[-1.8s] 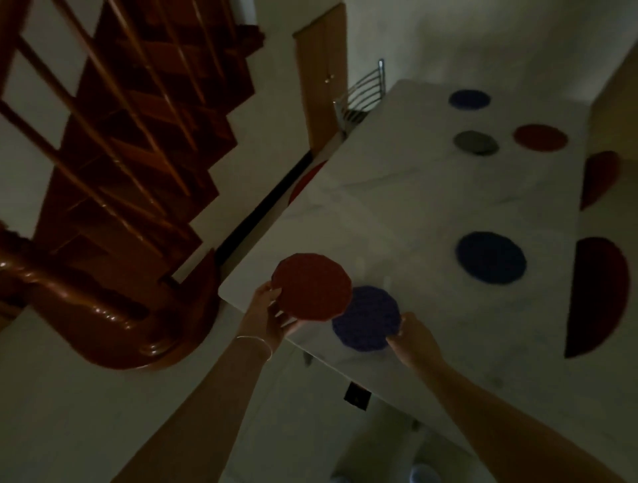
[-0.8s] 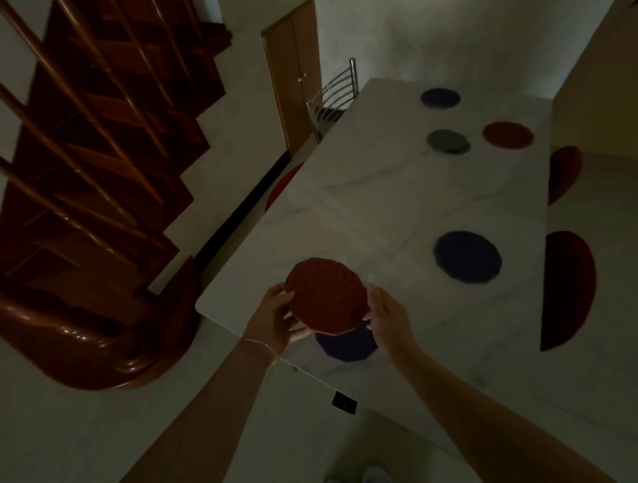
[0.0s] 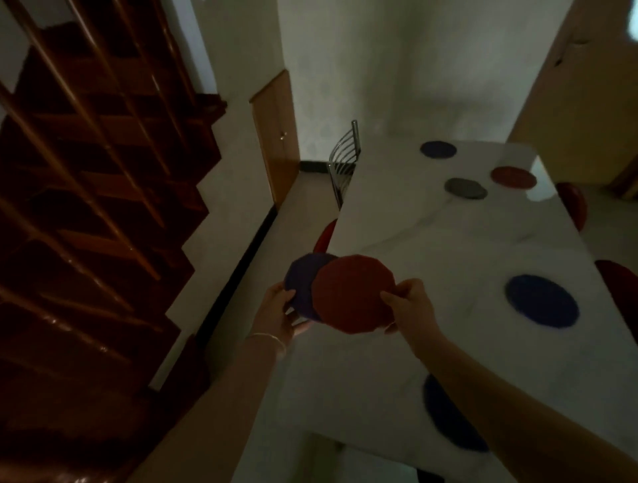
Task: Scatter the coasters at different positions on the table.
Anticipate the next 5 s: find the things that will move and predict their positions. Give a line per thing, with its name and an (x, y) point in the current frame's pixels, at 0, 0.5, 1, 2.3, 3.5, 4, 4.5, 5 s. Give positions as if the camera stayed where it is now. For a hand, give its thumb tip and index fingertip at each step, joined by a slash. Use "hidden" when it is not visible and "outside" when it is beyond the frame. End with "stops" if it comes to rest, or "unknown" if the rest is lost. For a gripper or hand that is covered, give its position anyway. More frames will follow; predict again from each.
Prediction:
red polygonal coaster: (354, 294) (378, 276) (373, 265) (364, 273) stops
blue polygonal coaster: (304, 285) (310, 254) (324, 221) (377, 234) (395, 185) (388, 188) stops
left hand: (295, 293)/(295, 282) (285, 252)/(286, 245) (303, 211)/(307, 205) (365, 213)/(373, 212) (394, 163)/(403, 165) (387, 167)/(397, 170) (382, 170)/(393, 172) (381, 172)/(397, 173)
right hand: (383, 292)/(394, 291) (392, 281)/(401, 283) (377, 267)/(384, 271) (354, 273)/(374, 281) (390, 190)/(398, 194) (381, 187)/(388, 191) stops

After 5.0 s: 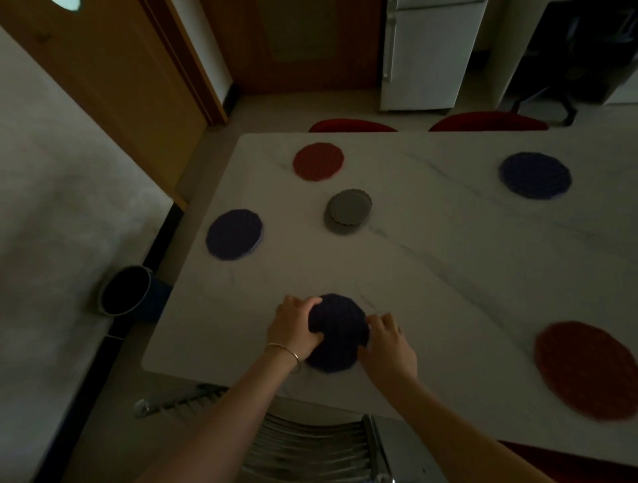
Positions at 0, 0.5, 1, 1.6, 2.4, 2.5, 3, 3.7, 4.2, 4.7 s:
gray scalloped coaster: hidden hidden hidden hidden (345, 207) (344, 209) (345, 211) (346, 207) (344, 199) (368, 233)
gray scalloped coaster: (349, 209) (349, 209) (349, 209) (341, 208) (308, 231) (301, 234) (285, 243) (296, 244) (319, 234) (351, 244)
left hand: (321, 333)/(320, 301) (327, 327)/(322, 303) (321, 249)/(316, 232) (324, 227)/(318, 221) (299, 237)/(297, 222) (291, 241)/(288, 226) (278, 246)/(276, 237) (291, 245)/(288, 239) (308, 228)/(314, 225) (345, 232)/(355, 230)
right hand: (362, 344)/(366, 323) (347, 290)/(356, 267) (338, 220)/(358, 197) (345, 195)/(344, 191) (352, 218)/(359, 202) (346, 218)/(362, 199) (337, 221)/(371, 194) (341, 216)/(372, 192) (343, 197)/(364, 186) (366, 232)/(387, 216)

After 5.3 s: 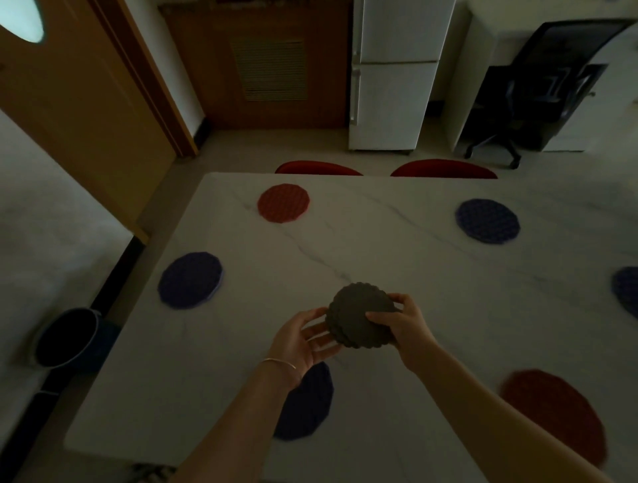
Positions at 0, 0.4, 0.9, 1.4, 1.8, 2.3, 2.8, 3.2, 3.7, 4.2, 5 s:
gray scalloped coaster: (363, 315) (399, 378) (431, 417) (385, 397) (378, 394) (379, 406) stops
gray scalloped coaster: hidden hidden hidden (343, 395) (288, 388) (307, 393) (375, 389) (541, 392) outside outside outside
gray scalloped coaster: hidden hidden hidden hidden hidden hidden hidden hidden (636, 387) (634, 421) outside
left hand: (321, 314)/(333, 313) (371, 382)/(374, 371) (401, 423)/(394, 411) (334, 412)/(327, 398) (264, 407)/(257, 398) (282, 413)/(275, 405) (349, 404)/(348, 391) (523, 407)/(510, 388) (586, 386)/(585, 373) (584, 414)/(587, 403) outside
right hand: (363, 313)/(382, 297) (402, 377)/(417, 357) (438, 416)/(443, 382) (410, 400)/(412, 388) (395, 391)/(400, 382) (390, 427)/(397, 390) (420, 383)/(411, 376) (567, 395)/(572, 382) outside outside outside

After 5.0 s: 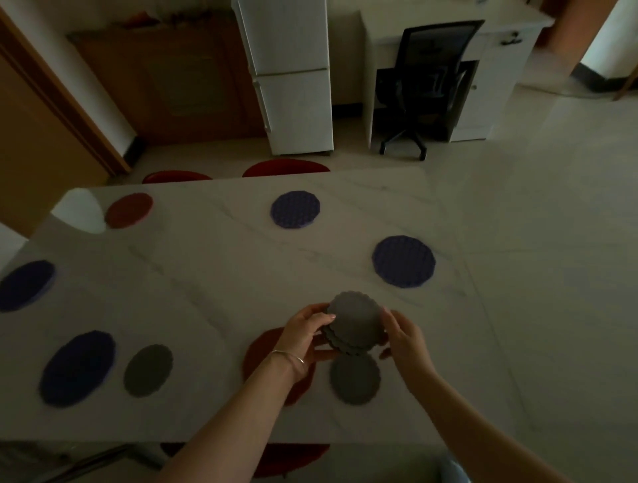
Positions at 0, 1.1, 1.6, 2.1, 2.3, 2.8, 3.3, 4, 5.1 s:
gray scalloped coaster: (355, 319) (427, 195) (389, 191) (383, 215) (384, 216) stops
gray scalloped coaster: hidden (403, 209) (369, 209) (371, 222) (381, 226) (384, 223) (361, 171) (321, 122) (209, 185)
left hand: (334, 317)/(334, 307) (395, 207)/(391, 202) (362, 215)/(356, 212) (372, 228)/(365, 229) (383, 233)/(377, 235) (387, 230)/(380, 231) (362, 173)/(354, 174) (322, 118)/(315, 130) (265, 168)/(261, 177)
right hand: (378, 310)/(370, 314) (440, 191)/(444, 188) (400, 183)/(396, 179) (384, 200)/(378, 202) (390, 203)/(380, 203) (399, 208)/(379, 204) (357, 152)/(348, 158) (327, 113)/(312, 113) (201, 175)/(195, 180)

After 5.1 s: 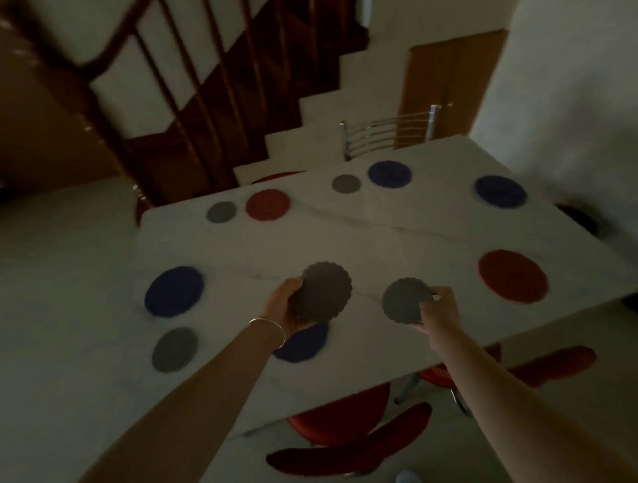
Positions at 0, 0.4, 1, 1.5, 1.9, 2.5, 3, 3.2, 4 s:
gray scalloped coaster: (408, 301) (373, 311) (364, 301) (362, 307) stops
gray scalloped coaster: (323, 291) (303, 335) (320, 348) (354, 326) (445, 274) (608, 236) (580, 235) (567, 237) (574, 255)
gray scalloped coaster: hidden hidden hidden hidden hidden (573, 263) (536, 261) (519, 259) (539, 266)
left hand: (305, 282)/(313, 283) (285, 337)/(288, 335) (301, 352)/(304, 348) (336, 323)/(340, 321) (428, 268)/(428, 267) (558, 263)/(559, 260) (523, 261)/(524, 257) (508, 258)/(508, 254) (528, 267)/(527, 262)
right hand: (424, 302)/(424, 292) (387, 305)/(386, 298) (382, 306)/(378, 282) (387, 298)/(379, 293) (461, 269)/(462, 261) (626, 243)/(623, 236) (599, 240)/(594, 234) (579, 241)/(582, 235) (592, 256)/(588, 247)

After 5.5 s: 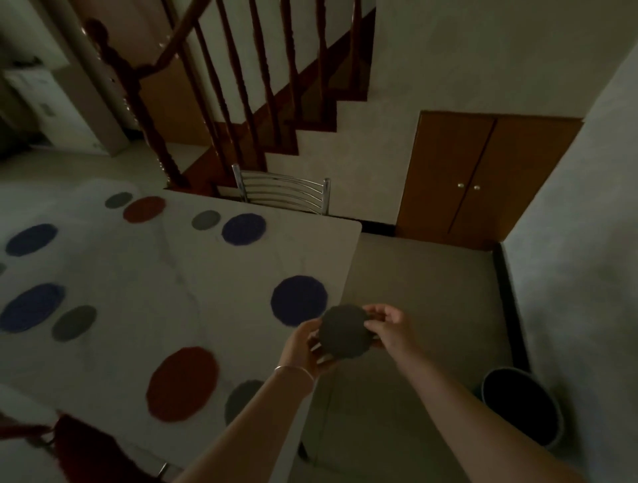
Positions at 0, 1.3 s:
gray scalloped coaster: (346, 331) (308, 248)
left hand: (327, 326)/(331, 325) (281, 281)/(285, 276)
right hand: (365, 324)/(363, 313) (311, 238)/(299, 237)

